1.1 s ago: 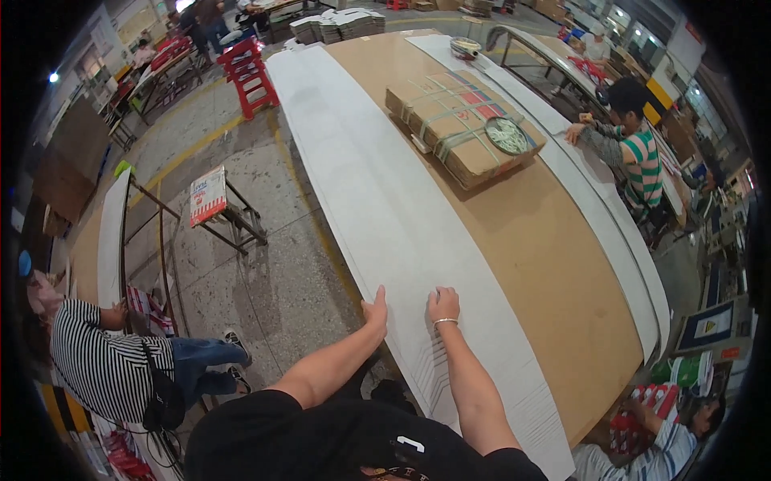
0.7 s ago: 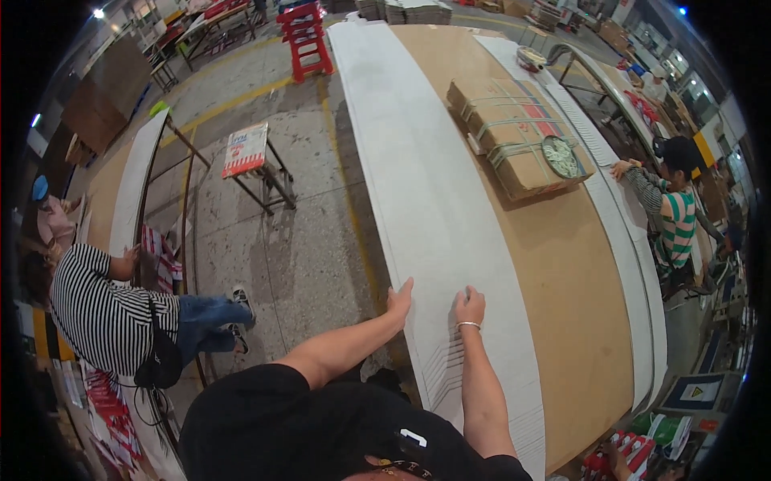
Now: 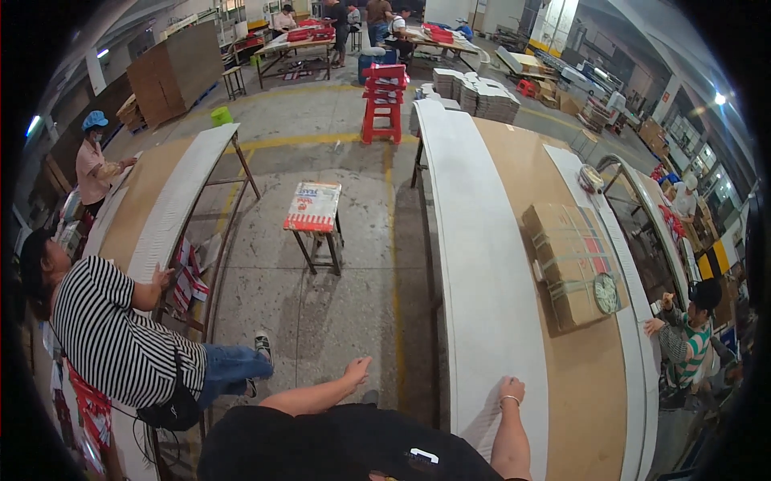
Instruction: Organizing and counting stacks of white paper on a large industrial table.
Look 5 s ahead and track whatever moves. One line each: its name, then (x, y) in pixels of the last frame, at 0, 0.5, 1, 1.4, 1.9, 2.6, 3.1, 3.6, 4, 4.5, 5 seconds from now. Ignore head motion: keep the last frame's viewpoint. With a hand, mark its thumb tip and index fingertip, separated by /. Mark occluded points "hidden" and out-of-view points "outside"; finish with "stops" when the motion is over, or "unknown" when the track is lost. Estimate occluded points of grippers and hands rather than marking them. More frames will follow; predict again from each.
long fanned stack of white paper sheets: (479, 271) (477, 251) (468, 230) (468, 230) (460, 216) (450, 194) (446, 181) (443, 163) (440, 162) (445, 159) (443, 152)
left hand: (370, 358)/(368, 361) (354, 330)/(354, 335) (393, 233)/(393, 242) (403, 221)/(402, 234) (426, 178)/(421, 193) (437, 168)/(420, 175) (434, 153)/(419, 162) (431, 133)/(417, 144) (423, 129)/(422, 139) (422, 123)/(421, 136) (421, 122)/(425, 132)
right hand: (504, 378)/(511, 379) (509, 370)/(514, 376) (521, 293)/(532, 292) (505, 237)/(515, 235) (468, 193)/(476, 195) (462, 171)/(467, 173) (457, 157)/(463, 160) (453, 144)/(459, 147) (449, 140)/(452, 143) (448, 132)/(451, 135) (446, 130)/(450, 133)

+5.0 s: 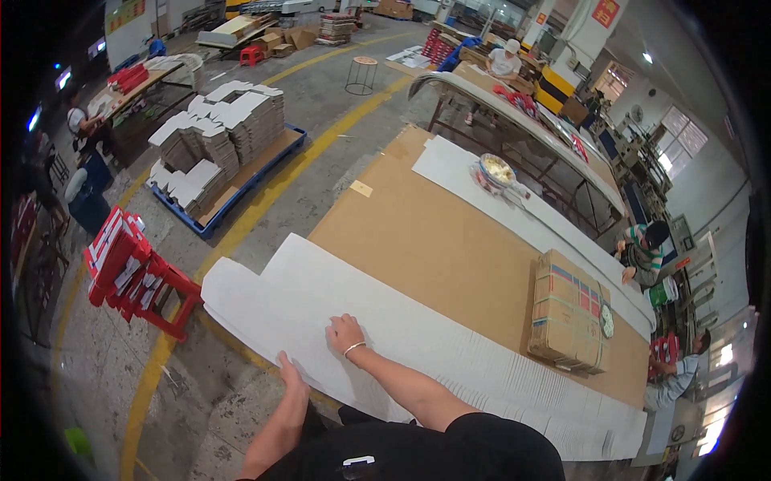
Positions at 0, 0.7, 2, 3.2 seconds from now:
long fanned stack of white paper sheets: (388, 382) (361, 368) (346, 362) (337, 358)
left hand: (281, 352)/(294, 350) (283, 341)/(288, 355) (277, 337)/(283, 353) (176, 326)/(186, 331)
right hand: (329, 328)/(333, 322) (320, 319)/(328, 313) (306, 313)/(314, 304) (282, 339)/(303, 323)

